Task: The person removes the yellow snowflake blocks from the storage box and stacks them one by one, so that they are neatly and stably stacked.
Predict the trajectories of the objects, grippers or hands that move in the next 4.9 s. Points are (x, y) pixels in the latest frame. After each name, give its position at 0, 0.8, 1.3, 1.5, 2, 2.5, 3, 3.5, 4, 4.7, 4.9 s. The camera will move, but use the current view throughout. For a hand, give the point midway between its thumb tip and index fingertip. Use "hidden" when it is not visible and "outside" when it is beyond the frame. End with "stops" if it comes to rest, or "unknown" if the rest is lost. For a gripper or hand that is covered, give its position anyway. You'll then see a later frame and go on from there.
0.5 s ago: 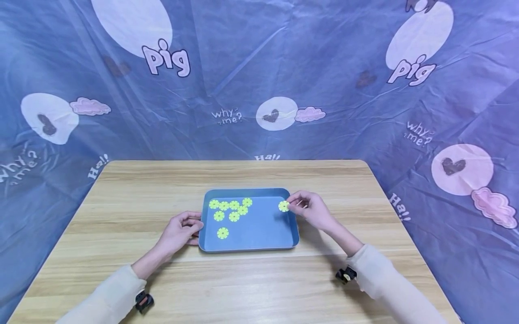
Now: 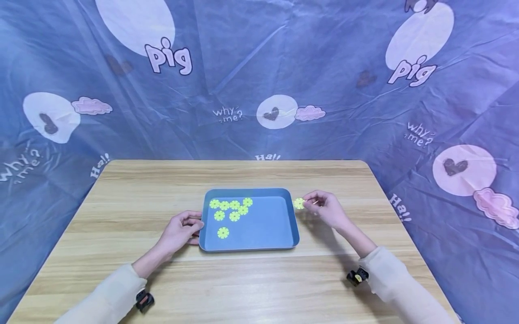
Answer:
yellow snowflake block: (299, 203) (313, 204) stops
right hand: (310, 204) (323, 205) (322, 203) (322, 203) (320, 202) (320, 203) (321, 203) (312, 197) (288, 203) (248, 223) (242, 230)

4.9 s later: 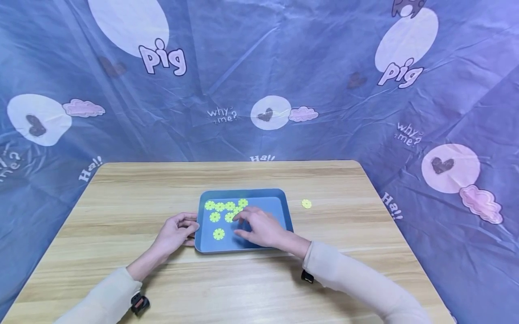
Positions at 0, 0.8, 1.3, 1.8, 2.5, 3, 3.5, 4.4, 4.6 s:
yellow snowflake block: (218, 234) (218, 234) (218, 233) (219, 231) (225, 231) (235, 225) (252, 218) (285, 207) (291, 204)
right hand: (237, 230) (222, 237) (219, 236) (219, 234) (229, 232) (241, 226) (259, 220) (295, 209) (301, 206)

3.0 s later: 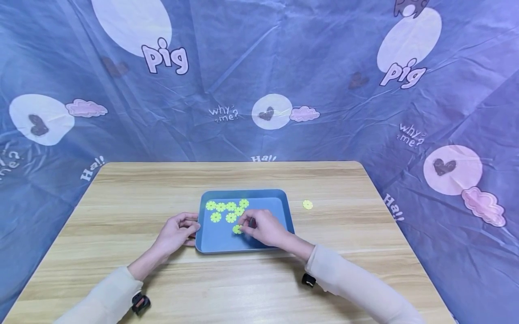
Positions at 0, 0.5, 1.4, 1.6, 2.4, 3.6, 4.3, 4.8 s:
yellow snowflake block: (238, 229) (254, 222) (288, 210) (293, 207) (306, 203) stops
right hand: (243, 230) (261, 224) (297, 212) (303, 209) (316, 204) stops

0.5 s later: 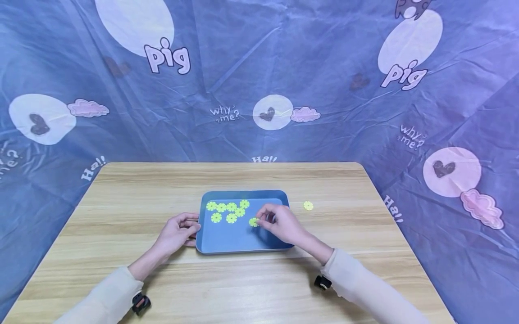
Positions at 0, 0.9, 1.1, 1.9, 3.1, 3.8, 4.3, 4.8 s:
yellow snowflake block: (254, 221) (287, 210) (293, 207) (305, 203) (307, 205) stops
right hand: (261, 223) (297, 212) (303, 209) (316, 204) (317, 203) (316, 205) (317, 203) (313, 201)

